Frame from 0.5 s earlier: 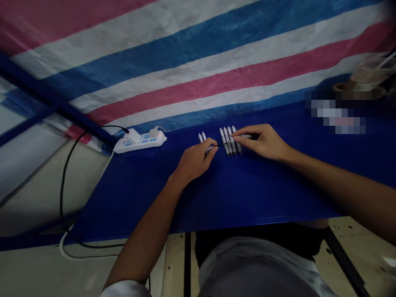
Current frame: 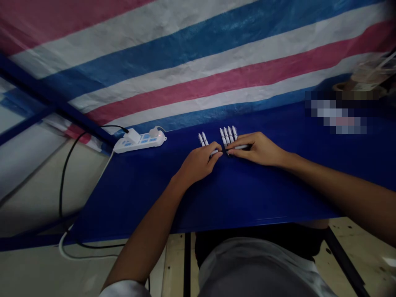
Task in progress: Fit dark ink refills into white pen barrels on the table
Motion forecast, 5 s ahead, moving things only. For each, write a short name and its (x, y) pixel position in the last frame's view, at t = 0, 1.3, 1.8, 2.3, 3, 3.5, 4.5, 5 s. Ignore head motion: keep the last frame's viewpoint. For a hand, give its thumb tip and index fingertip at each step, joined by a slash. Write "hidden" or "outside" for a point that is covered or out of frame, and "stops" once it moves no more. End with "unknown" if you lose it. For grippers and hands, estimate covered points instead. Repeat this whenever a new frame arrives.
grey pen tip section: (240, 148) (227, 151) (227, 152) (227, 153) (231, 152) (230, 152) hidden hidden
right hand: (228, 154)/(223, 151) (229, 152)/(220, 144) (230, 151)/(221, 146) (229, 153)/(220, 148) (230, 155)/(228, 155) (231, 157)/(228, 156) (230, 155)/(234, 161) (229, 158)/(242, 164)

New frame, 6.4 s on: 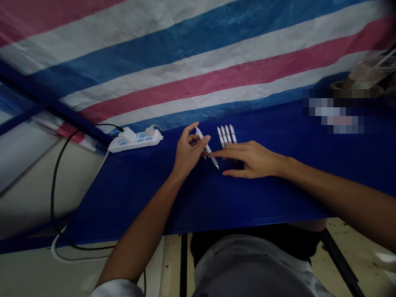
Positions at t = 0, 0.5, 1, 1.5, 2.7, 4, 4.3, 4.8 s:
white pen barrel: (207, 148) (216, 139) stops
white pen barrel: (202, 138) (202, 138) (204, 141) (197, 140) hidden (214, 152) (217, 149) (217, 148)
white pen barrel: (198, 139) (198, 139) (197, 136) (193, 141) (205, 150) stops
left hand: (208, 136)/(199, 123) (206, 142)/(206, 135) (213, 157)/(211, 143) (212, 157)/(215, 159) (229, 154)/(234, 145) (217, 153)/(215, 156) (216, 150)/(214, 155) (213, 149)/(215, 150)
right hand: (224, 174)/(210, 157) (220, 159)/(214, 152) (220, 160)/(217, 155) (220, 158)/(217, 155) (226, 150)/(225, 151) (227, 152)/(223, 151) (226, 149)/(221, 143) (226, 148)/(219, 144)

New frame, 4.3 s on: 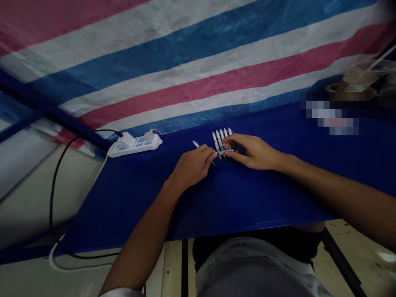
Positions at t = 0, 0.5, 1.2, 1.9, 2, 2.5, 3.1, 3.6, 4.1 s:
white pen barrel: (217, 153) (217, 152) (209, 151) (203, 147) (203, 147) (202, 147) (206, 149) (200, 148) (201, 145)
dark ink refill: hidden hidden (218, 148) (219, 142) (219, 142) (217, 140) (220, 144) (221, 137) (222, 137)
grey pen tip section: hidden hidden (230, 144) (241, 133) (242, 132) (238, 124) (243, 137) (249, 129) (251, 128)
left hand: (215, 154)/(214, 159) (213, 153)/(215, 154) (212, 152)/(213, 152) (205, 148)/(207, 151) (204, 147)/(207, 150) (203, 146)/(205, 150) (207, 149)/(209, 153) (205, 148)/(205, 147) (204, 146)/(205, 144)
right hand: (226, 153)/(221, 147) (225, 152)/(219, 147) (230, 146)/(226, 147) (237, 134)/(232, 136) (238, 132)/(233, 134) (241, 123)/(242, 123) (228, 143)/(227, 143) (234, 132)/(235, 136) (235, 131)/(237, 136)

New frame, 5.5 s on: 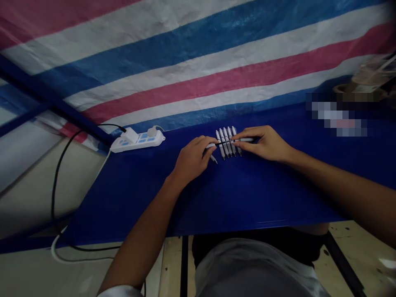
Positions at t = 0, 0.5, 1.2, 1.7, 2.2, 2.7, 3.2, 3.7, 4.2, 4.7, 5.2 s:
white pen barrel: (211, 146) (215, 148) (222, 150) (222, 149) (219, 151) (217, 151) (203, 137) (201, 146) (207, 148) (209, 143) (215, 146)
white pen barrel: (212, 158) (212, 158) (212, 158) (212, 158) (212, 158) (212, 158) (212, 158) (212, 158) (212, 158) (203, 156) (196, 147)
grey pen tip section: (245, 140) (243, 145) (236, 148) hidden hidden hidden hidden hidden hidden hidden hidden
left hand: (215, 146)/(218, 143) (219, 150)/(222, 147) (226, 153)/(228, 152) (226, 153)/(225, 151) (221, 151)/(223, 153) (220, 151)/(226, 149) (197, 127)/(186, 119) (201, 133)/(197, 124) (208, 134)/(199, 127) (204, 148)/(208, 152) (200, 154)/(196, 143)
right hand: (233, 145)/(228, 141) (233, 149)/(225, 148) (230, 149)/(228, 150) (232, 148)/(227, 140) (230, 148)/(234, 156) (230, 153)/(240, 163) (229, 154)/(231, 160) (228, 158)/(226, 157) (220, 175)/(210, 165) (219, 164)/(213, 157) (222, 162)/(215, 157)

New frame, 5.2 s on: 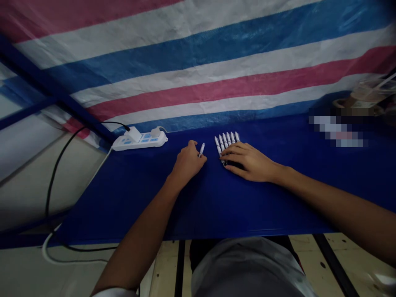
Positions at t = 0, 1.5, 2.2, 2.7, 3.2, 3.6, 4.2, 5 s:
white pen barrel: (202, 150) (216, 143) (219, 146) (220, 145) (220, 149) (225, 155) (222, 157) (213, 150)
left hand: (203, 158)/(200, 146) (215, 136)/(211, 136) (218, 138)/(213, 141) (222, 141)/(215, 141) (223, 147)/(211, 133) (221, 156)/(220, 165) (224, 158)/(226, 158) (214, 150)/(217, 154)
right hand: (225, 167)/(218, 161) (233, 158)/(239, 168) (231, 155)/(237, 163) (232, 153)/(237, 169) (231, 156)/(233, 161) (233, 158)/(231, 155) (233, 157)/(226, 149) (245, 138)/(238, 141)

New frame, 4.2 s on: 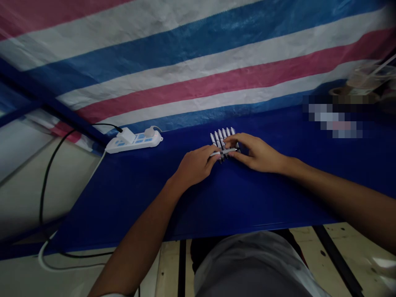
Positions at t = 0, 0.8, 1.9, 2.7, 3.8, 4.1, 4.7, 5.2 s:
white pen barrel: (217, 153) (208, 147) (201, 144) (211, 150) (219, 154) stops
grey pen tip section: hidden (244, 135) (258, 126) (240, 137) (234, 151) (232, 147) (228, 150) (227, 151)
left hand: (220, 155)/(222, 155) (209, 147)/(213, 151) (205, 145)/(206, 142) (215, 151)/(220, 147) (225, 156)/(225, 156) (220, 153)/(223, 153) (219, 155)/(221, 153) (219, 154)/(223, 150)
right hand: (229, 153)/(222, 145) (240, 133)/(233, 136) (239, 129)/(241, 133) (237, 133)/(235, 143) (227, 155)/(226, 152) (230, 151)/(224, 140) (231, 150)/(223, 141) (232, 151)/(229, 153)

